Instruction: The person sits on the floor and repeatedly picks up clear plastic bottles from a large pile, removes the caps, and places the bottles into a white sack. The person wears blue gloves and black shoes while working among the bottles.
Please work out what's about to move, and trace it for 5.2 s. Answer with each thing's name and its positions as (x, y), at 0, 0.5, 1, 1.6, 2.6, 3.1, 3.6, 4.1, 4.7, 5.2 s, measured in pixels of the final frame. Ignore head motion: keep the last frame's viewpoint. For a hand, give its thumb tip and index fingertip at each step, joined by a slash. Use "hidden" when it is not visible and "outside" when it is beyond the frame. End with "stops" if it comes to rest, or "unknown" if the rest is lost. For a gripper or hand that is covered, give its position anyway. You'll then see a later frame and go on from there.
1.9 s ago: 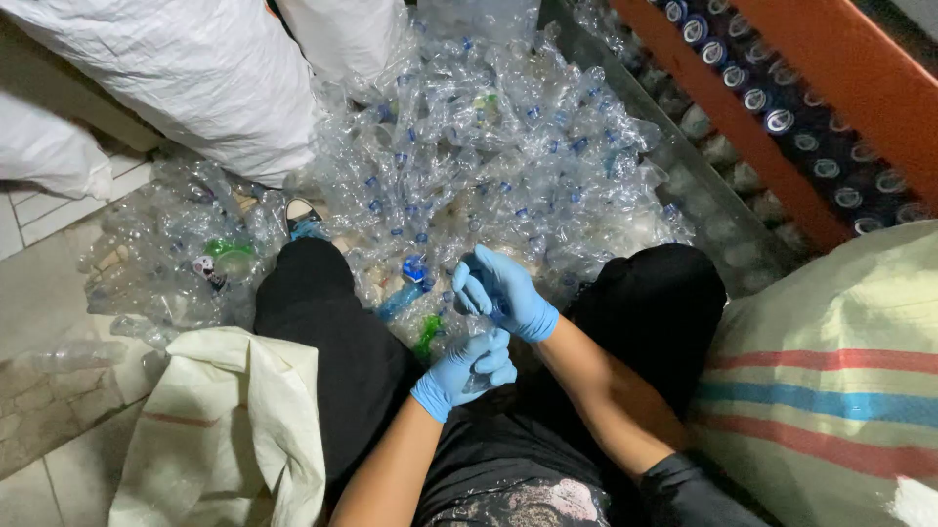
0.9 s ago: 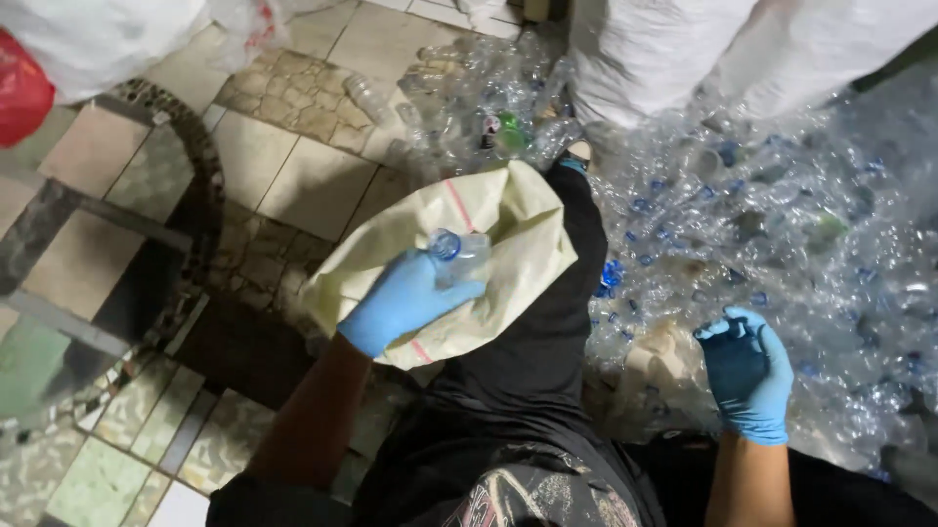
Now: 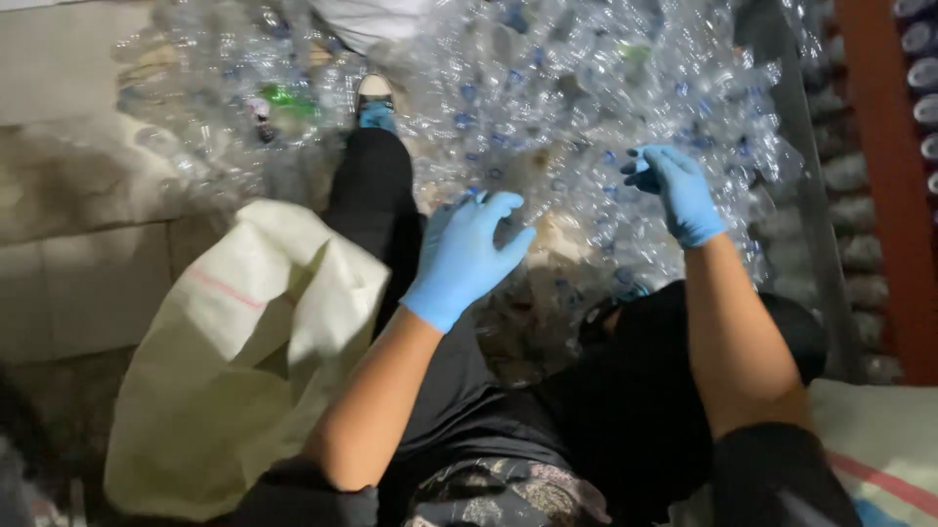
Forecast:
clear plastic bottle: hidden hidden (590, 210) (544, 240) (553, 280) (561, 340) (546, 324) (549, 331) (547, 309) (550, 283)
left hand: (526, 238)/(517, 206) (554, 283)/(540, 268) (558, 277)/(542, 265) (549, 196)/(546, 209) (566, 313)/(569, 309) (578, 347)/(564, 368) (573, 328)/(565, 331) (545, 329)/(553, 338) (555, 337)/(565, 322) (569, 319)/(579, 298)
right hand: (649, 148)/(639, 150) (604, 223)/(624, 189) (581, 224)/(578, 219) (542, 259)/(533, 260) (541, 272)/(563, 260) (604, 307)/(558, 260) (565, 261)/(560, 268) (600, 279)/(570, 271) (553, 296)/(565, 275) (548, 271)/(569, 254)

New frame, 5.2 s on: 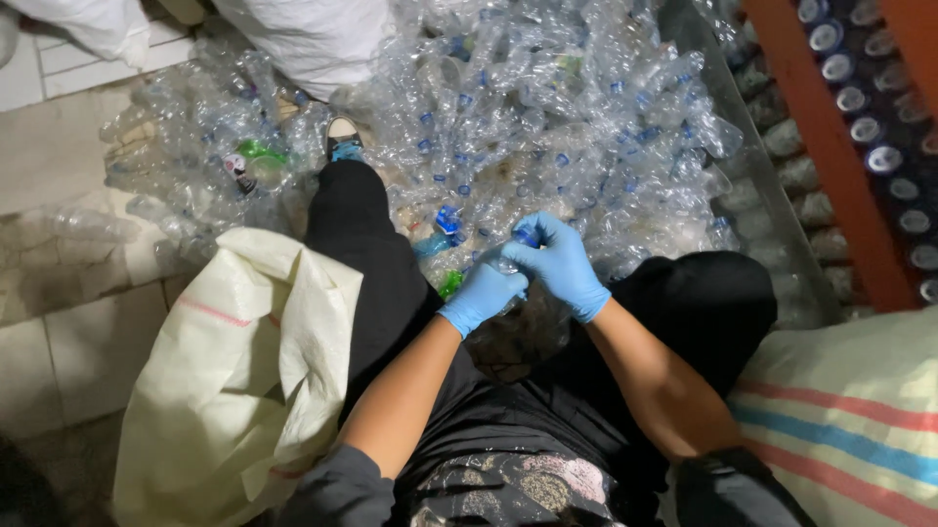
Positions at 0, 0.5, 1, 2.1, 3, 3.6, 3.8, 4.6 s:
clear plastic bottle: (507, 263) (313, 348) hidden hidden hidden hidden hidden hidden
clear plastic bottle: hidden hidden hidden (523, 191) (535, 197) (551, 285) (545, 272) (544, 291)
left hand: (532, 294)/(538, 273) (351, 379)/(331, 319) (251, 375)/(205, 338) (541, 247)/(527, 233) (535, 213)/(525, 214) (567, 300)/(562, 294) (572, 299)/(569, 299) (547, 297)/(556, 294)
right hand: (501, 252)/(517, 234) (544, 238)/(526, 227) (521, 217)/(509, 211) (505, 193)/(525, 175) (567, 178)/(554, 173) (546, 243)/(546, 237) (531, 249)/(537, 245) (562, 269)/(552, 253)

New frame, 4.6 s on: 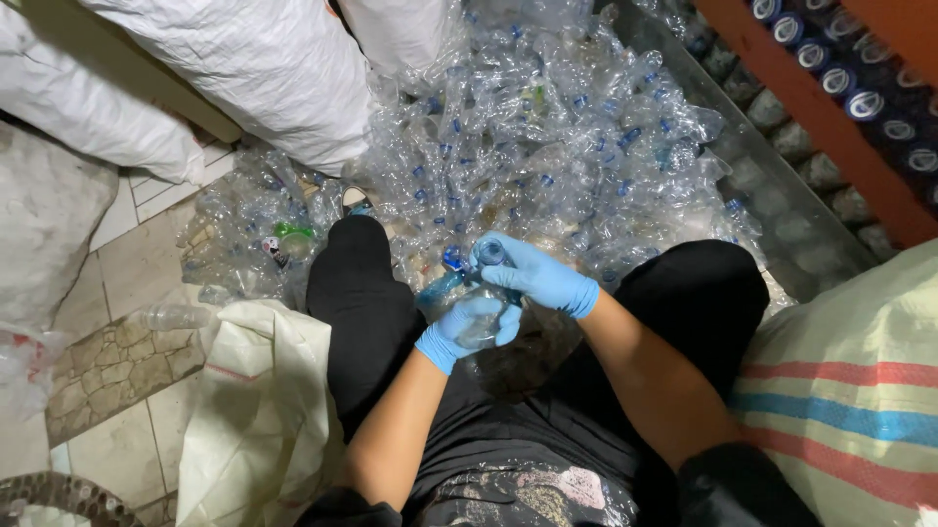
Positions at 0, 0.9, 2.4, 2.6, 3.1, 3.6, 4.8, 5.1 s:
clear plastic bottle: (482, 297) (311, 326) hidden hidden hidden hidden hidden hidden
clear plastic bottle: hidden hidden hidden hidden (430, 131) (421, 120) (443, 192) (436, 175)
left hand: (497, 303)/(506, 299) (333, 364)/(316, 333) (411, 148)/(412, 140) (409, 140)/(402, 141) (383, 114)/(373, 111) (409, 124)/(351, 119) (421, 127)/(414, 132) (403, 131)/(396, 135)
right hand: (480, 272)/(473, 260) (471, 275)/(450, 255) (544, 165)/(549, 156) (543, 161)/(545, 150) (422, 161)/(422, 150) (446, 114)/(447, 108) (454, 235)/(450, 234) (447, 201)/(461, 189)

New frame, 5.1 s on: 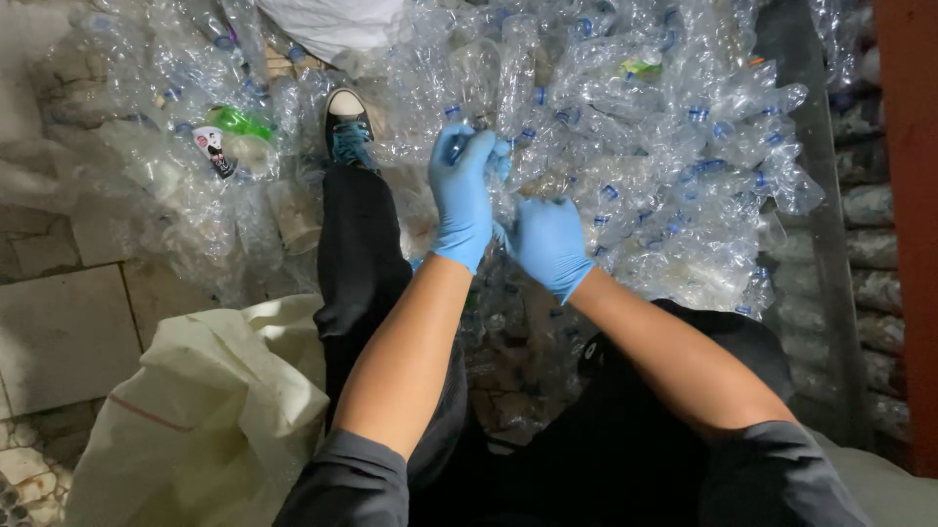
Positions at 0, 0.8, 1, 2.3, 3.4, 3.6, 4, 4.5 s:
clear plastic bottle: (500, 198) (504, 213) (499, 182) (439, 206) (202, 401) (192, 398) stops
left hand: (490, 134)/(477, 136) (504, 144)/(492, 143) (513, 140)/(503, 139) (426, 173)/(413, 178) (178, 396)/(87, 420) (182, 401)/(72, 422) (405, 313)/(348, 271) (544, 303)/(536, 277)
right hand: (496, 230)/(519, 220) (503, 252)/(504, 229) (500, 214)/(521, 208) (463, 214)/(470, 198) (533, 258)/(534, 235) (522, 251)/(524, 228) (515, 246)/(518, 232) (621, 255)/(620, 252)

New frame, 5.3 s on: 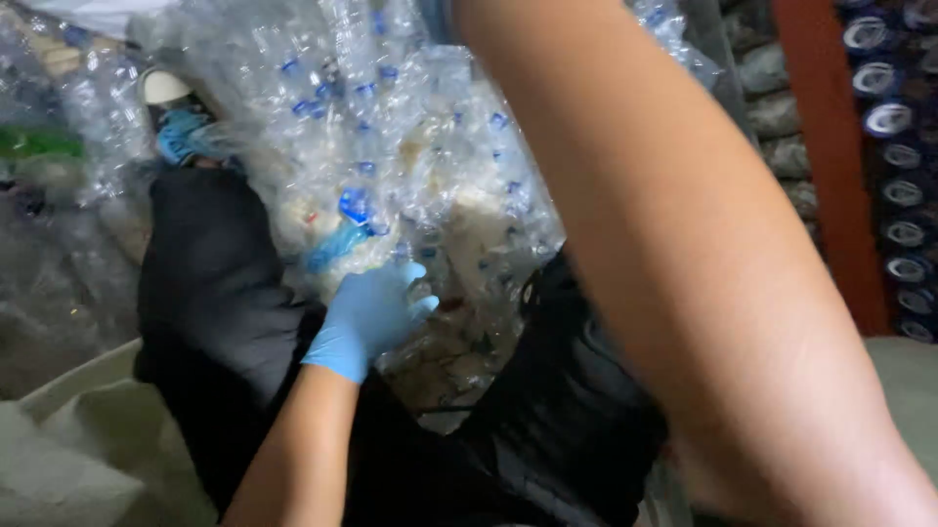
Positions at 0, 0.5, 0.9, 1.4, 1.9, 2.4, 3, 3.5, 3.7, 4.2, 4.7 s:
clear plastic bottle: hidden (513, 148) (446, 182) (370, 293) (381, 285) (370, 324) (358, 331) (349, 292) (325, 319) outside outside
left hand: (441, 303)/(410, 290) (420, 294)/(412, 270) (408, 261)/(351, 196) (361, 258)/(367, 232) (359, 262)/(362, 235) (384, 303)/(350, 235) (347, 297)/(358, 271) (335, 278)/(345, 277) (321, 323)/(328, 301) outside outside
right hand: (520, 108)/(526, 98) (509, 160)/(510, 165) (471, 183)/(469, 156) (377, 367)/(355, 311) (398, 319)/(398, 272) (367, 346)/(370, 332) (331, 348)/(366, 282) (352, 302)/(357, 278) (338, 335)/(347, 306) (363, 361)/(336, 334) (403, 346)/(388, 325)

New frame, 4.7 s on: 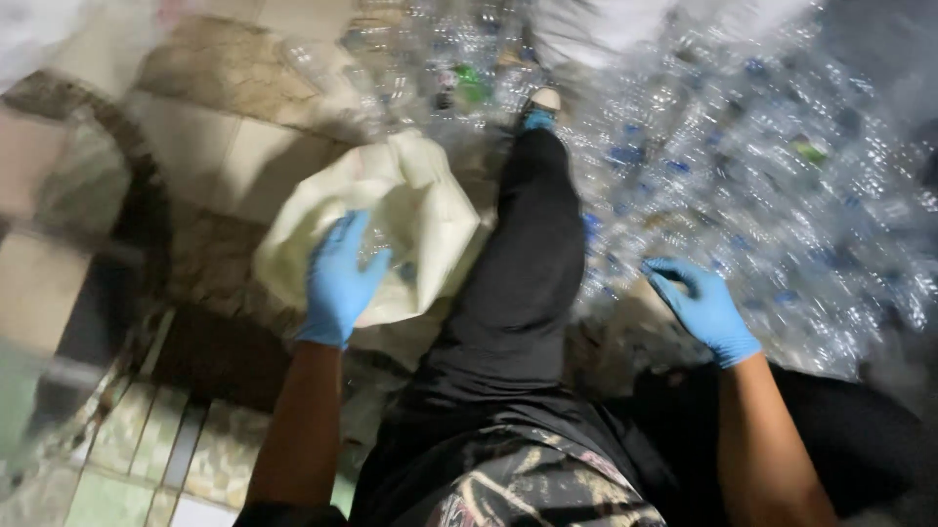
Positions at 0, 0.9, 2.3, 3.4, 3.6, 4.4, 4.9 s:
clear plastic bottle: hidden hidden (590, 280) (698, 274) (685, 281) (653, 312) (667, 352)
left hand: (385, 254)/(365, 213) (406, 310)/(389, 310) (515, 305)/(494, 234) (661, 263)/(686, 238) (656, 273)/(678, 247) (688, 304)/(671, 286) (719, 350)/(706, 323)
right hand: (655, 283)/(648, 266) (597, 274)/(624, 276) (568, 286)/(584, 280) (746, 293)/(749, 290) (691, 304)/(762, 251) (632, 339)/(626, 329) (655, 357)/(609, 353)

